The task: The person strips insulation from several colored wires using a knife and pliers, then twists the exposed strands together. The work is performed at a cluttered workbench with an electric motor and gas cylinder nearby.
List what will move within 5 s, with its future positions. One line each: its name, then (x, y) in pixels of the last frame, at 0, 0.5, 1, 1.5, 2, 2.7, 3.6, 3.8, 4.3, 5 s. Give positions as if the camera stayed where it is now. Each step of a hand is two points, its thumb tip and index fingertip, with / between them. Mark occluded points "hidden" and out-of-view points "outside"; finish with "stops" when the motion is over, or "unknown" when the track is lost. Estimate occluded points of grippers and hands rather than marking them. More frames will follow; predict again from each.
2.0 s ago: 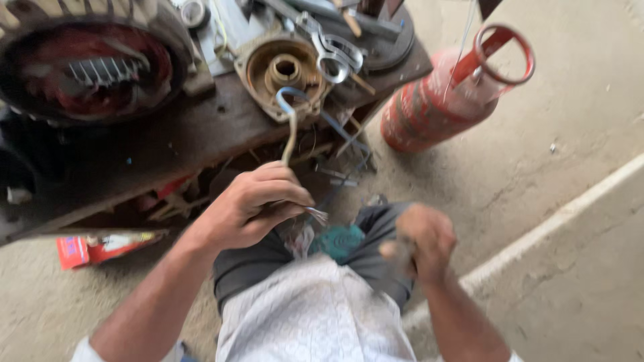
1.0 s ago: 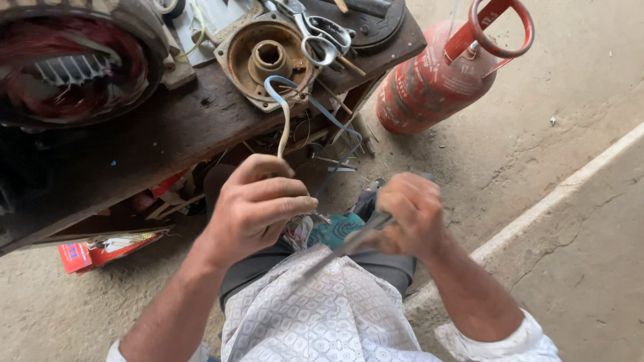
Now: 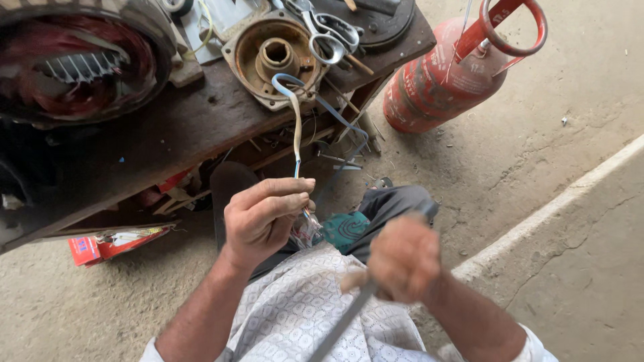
long knife with dark handle: (364, 294) (314, 248) (343, 232) (378, 268) (275, 174) (277, 167) (338, 145) (344, 166) (350, 192) (354, 170)
blue-grey cable with colored wires: (298, 133) (311, 143) (303, 136) (284, 127) (281, 145) (276, 129) (295, 139) (299, 142) (306, 128) (307, 139)
left hand: (300, 196)/(305, 196) (331, 219)/(326, 211) (316, 207)/(320, 202) (282, 180)/(283, 178) (262, 177)/(267, 152) (280, 170)/(281, 142) (323, 201)/(336, 180) (326, 208)/(342, 185) (335, 207)/(342, 192) (327, 200)/(341, 184)
right hand: (339, 287)/(371, 266) (322, 245)/(349, 239) (335, 243)/(374, 218) (356, 282)/(372, 252) (291, 174)/(302, 165) (288, 166)/(303, 164) (339, 201)/(339, 154) (346, 197)/(349, 167) (333, 236)/(358, 182) (339, 208)/(360, 167)

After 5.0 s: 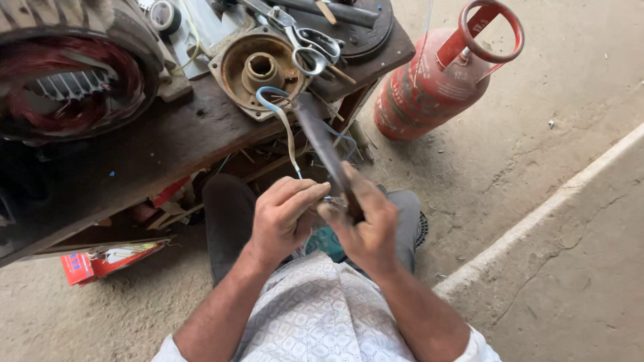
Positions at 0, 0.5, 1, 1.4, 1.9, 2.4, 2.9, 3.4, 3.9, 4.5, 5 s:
long knife with dark handle: (337, 171) (396, 174) (284, 233) (310, 269) (278, 226) (294, 234) (362, 239) (281, 169) (300, 108) (308, 136) (332, 120)
blue-grey cable with colored wires: (291, 143) (280, 148) (267, 149) (261, 144) (258, 143) (255, 143) (243, 143) (268, 141) (258, 144) (272, 143) (272, 147)
left hand: (313, 202)/(325, 185) (302, 205)/(309, 194) (284, 224)/(289, 221) (273, 219)/(269, 226) (275, 218)/(275, 224) (276, 218)/(265, 228) (258, 207)/(260, 211) (268, 180)/(285, 161) (248, 186)/(259, 164) (272, 191)/(280, 168) (279, 197)/(287, 175)
right hand: (325, 208)/(343, 168) (379, 198)/(394, 175) (295, 231)/(269, 215) (308, 243)/(321, 241) (288, 211)/(288, 208) (285, 237)/(308, 208) (331, 236)/(357, 212) (299, 173)/(303, 165) (299, 127)/(304, 128) (303, 141)/(315, 144) (330, 153)/(330, 144)

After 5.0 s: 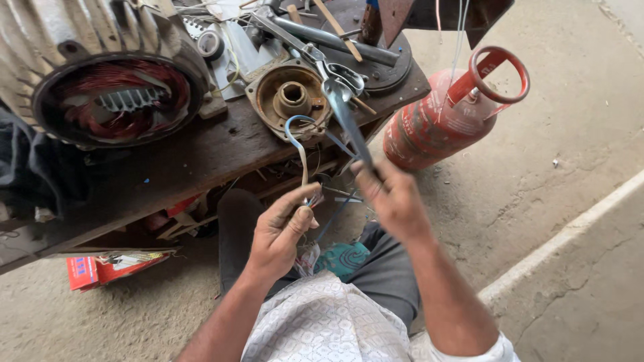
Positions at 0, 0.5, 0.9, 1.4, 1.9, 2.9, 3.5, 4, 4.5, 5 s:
long knife with dark handle: (360, 146) (395, 213) (350, 214) (345, 247) (338, 250) (326, 248) (342, 221) (424, 294) (339, 215) (278, 152)
blue-grey cable with colored wires: (305, 166) (292, 165) (312, 163) (307, 166) (309, 171) (310, 169) (313, 166) (298, 156) (287, 163) (275, 200)
left hand: (308, 212)/(315, 193) (302, 210)/(308, 201) (320, 237)/(335, 223) (311, 237)/(319, 229) (314, 253)/(318, 244) (315, 242)/(318, 243) (326, 238)/(332, 231) (313, 227)/(315, 222) (237, 214)/(249, 215) (229, 192)/(241, 211)
right hand: (358, 175)/(356, 168) (384, 222)/(376, 203) (339, 252)/(343, 203) (344, 271)/(364, 212) (325, 265)/(340, 211) (341, 230)/(352, 230) (325, 262)/(354, 231) (396, 260)/(403, 256) (350, 212)/(351, 202) (260, 171)/(264, 168)

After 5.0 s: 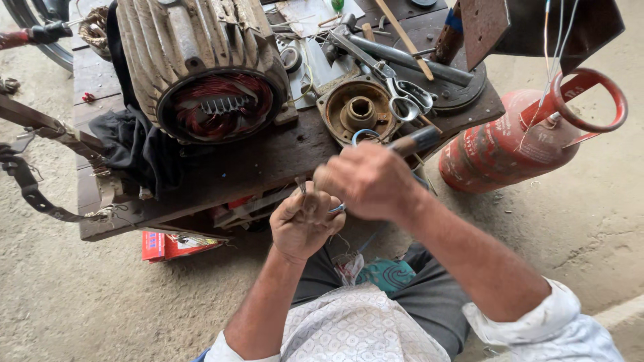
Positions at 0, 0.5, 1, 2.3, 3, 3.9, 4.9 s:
long knife with dark handle: (352, 166) (353, 151) (335, 185) (391, 227) (404, 72) (369, 70) (369, 70)
blue-grey cable with colored wires: (338, 209) (357, 183) (348, 210) (385, 178) (360, 171) (467, 138) (410, 177)
left hand: (298, 196)/(306, 215) (302, 188)/(309, 214) (300, 186)/(313, 216) (387, 248)/(410, 238) (324, 190)/(337, 185) (462, 143)/(468, 137) (385, 164)/(370, 115)
right hand: (328, 181)/(334, 178) (351, 152)/(351, 150) (340, 184)/(332, 184) (405, 252)/(416, 224) (407, 89)/(411, 61) (521, 171)/(509, 159) (467, 222)/(467, 213)

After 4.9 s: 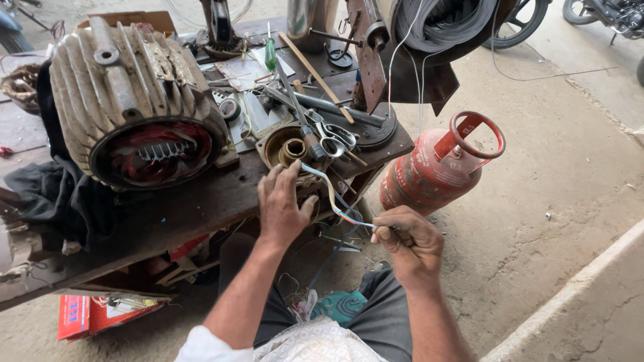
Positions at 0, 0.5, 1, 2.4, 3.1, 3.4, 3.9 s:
blue-grey cable with colored wires: (332, 199) (353, 170) (331, 207) (357, 172) (362, 128) (366, 127) (373, 135)
rusty round motor end cover: (290, 151) (290, 124) (274, 157) (307, 49) (301, 39) (323, 33) (322, 38)
left hand: (317, 194)/(298, 152) (301, 123)/(301, 96) (268, 144)/(267, 124) (335, 45)/(325, 41) (330, 38)/(342, 13) (365, 34)/(376, 19) (344, 22)/outside
right hand: (380, 231)/(379, 224) (413, 225)/(409, 219) (399, 255)/(393, 249) (406, 258)/(406, 245) (394, 208)/(390, 196) (394, 205)/(395, 192) (406, 210)/(407, 198)

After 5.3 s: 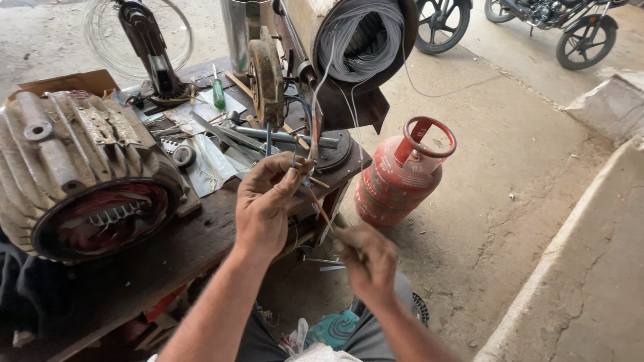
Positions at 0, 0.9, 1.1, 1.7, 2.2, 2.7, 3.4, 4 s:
blue-grey cable with colored wires: (308, 183) (308, 176) (301, 174) (307, 167) (318, 161) (302, 148) (319, 140) (321, 127)
left hand: (292, 175)/(296, 166) (317, 227)/(323, 214) (252, 187)/(260, 188) (281, 213)/(310, 214) (348, 224)/(371, 199) (306, 178)/(306, 166) (347, 172)/(350, 165) (356, 165)/(358, 165)
right hand: (335, 239)/(336, 234) (354, 229)/(359, 212) (352, 218)/(355, 213) (335, 230)/(333, 211) (370, 232)/(373, 219) (416, 204)/(418, 206) (356, 182)/(354, 175) (361, 189)/(358, 185)

